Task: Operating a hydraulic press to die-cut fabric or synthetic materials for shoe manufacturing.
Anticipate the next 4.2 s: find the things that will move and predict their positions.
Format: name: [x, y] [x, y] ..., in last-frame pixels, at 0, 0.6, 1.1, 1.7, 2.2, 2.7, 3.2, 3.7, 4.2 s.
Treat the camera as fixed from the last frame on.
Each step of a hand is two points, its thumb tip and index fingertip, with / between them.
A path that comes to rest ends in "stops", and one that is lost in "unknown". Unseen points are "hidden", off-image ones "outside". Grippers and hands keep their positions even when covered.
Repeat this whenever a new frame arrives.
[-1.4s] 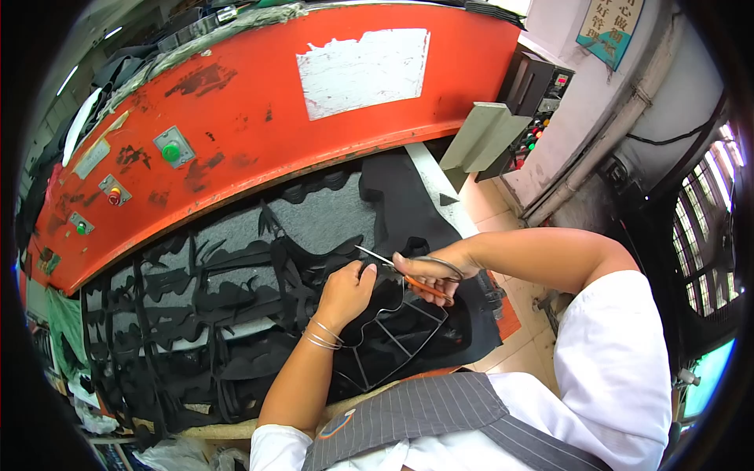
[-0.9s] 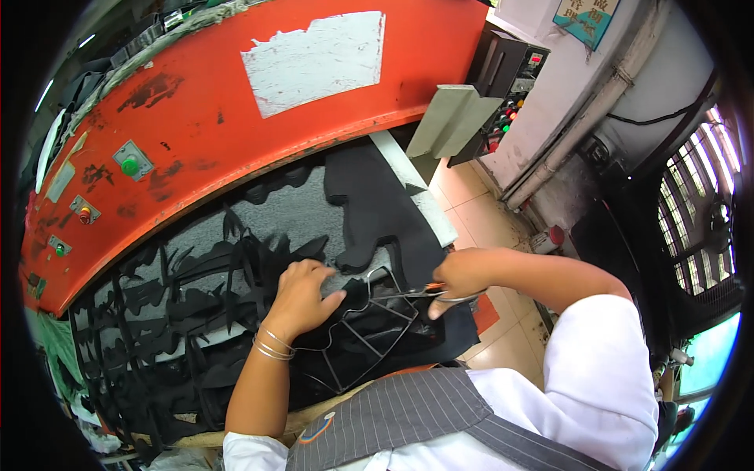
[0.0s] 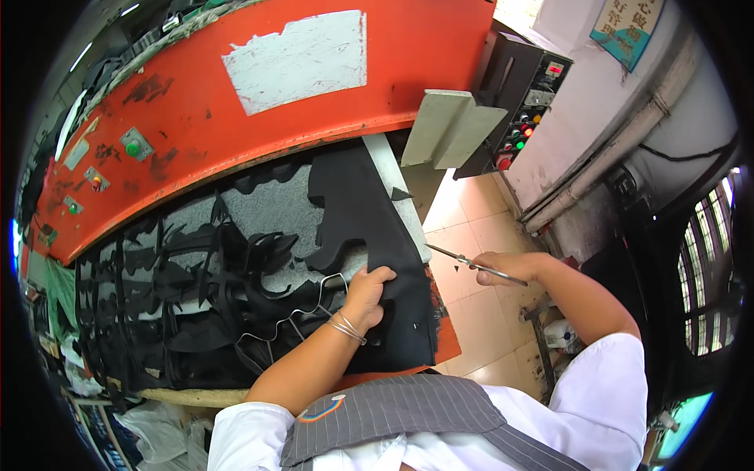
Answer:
orange-handled scissors: [475, 265] [418, 253] [408, 252] [399, 252] [367, 262] outside outside outside hidden
layered black fabric offcut strip: [404, 324] [382, 313] [379, 314] [364, 330] [348, 330] [251, 378] [217, 416] [199, 336] [199, 336]
large black fabric sheet with die-cut holes: [212, 277] [212, 277] [212, 277] [212, 277] [212, 277] [212, 277] [212, 277] [184, 266] [213, 273]
left hand: [393, 272]/[393, 262] [368, 271]/[371, 259] [367, 262]/[377, 264] [352, 274]/[359, 278] [346, 275]/[352, 289] [184, 345]/[201, 353] [142, 405]/[153, 400] [119, 256]/[118, 253] [129, 229]/[133, 234]
right hand: [475, 276]/[480, 273] [406, 265]/[433, 266] [398, 257]/[431, 266] [387, 261]/[428, 267] [360, 260]/[393, 283] [353, 16]/[352, 15] [246, 16]/[245, 12] [291, 171]/[309, 175] [307, 159]/[308, 167]

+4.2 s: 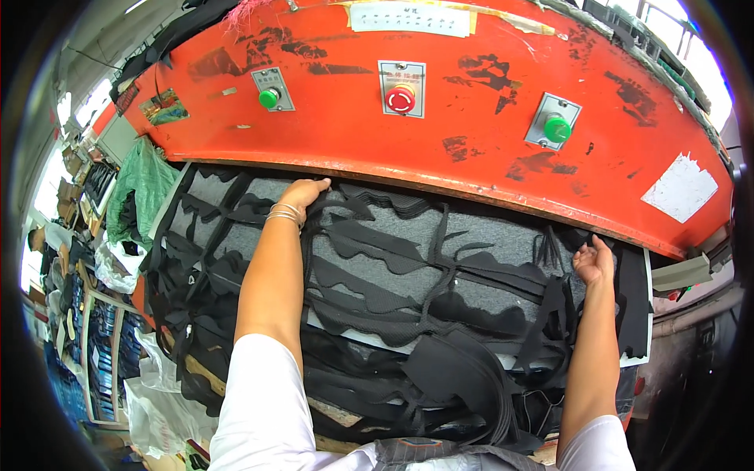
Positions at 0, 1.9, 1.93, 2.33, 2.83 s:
large black fabric sheet with die-cut holes: [395, 277] [446, 319] [446, 317] [382, 321] [309, 285]
left hand: [321, 177]/[317, 184] [291, 269]/[288, 275] [293, 268]/[286, 273] [309, 273]/[298, 288] [184, 226]/[169, 220]
right hand: [594, 234]/[588, 240] [589, 309]/[582, 313] [588, 305]/[582, 310] [555, 328]/[547, 332] [554, 315]/[565, 300]

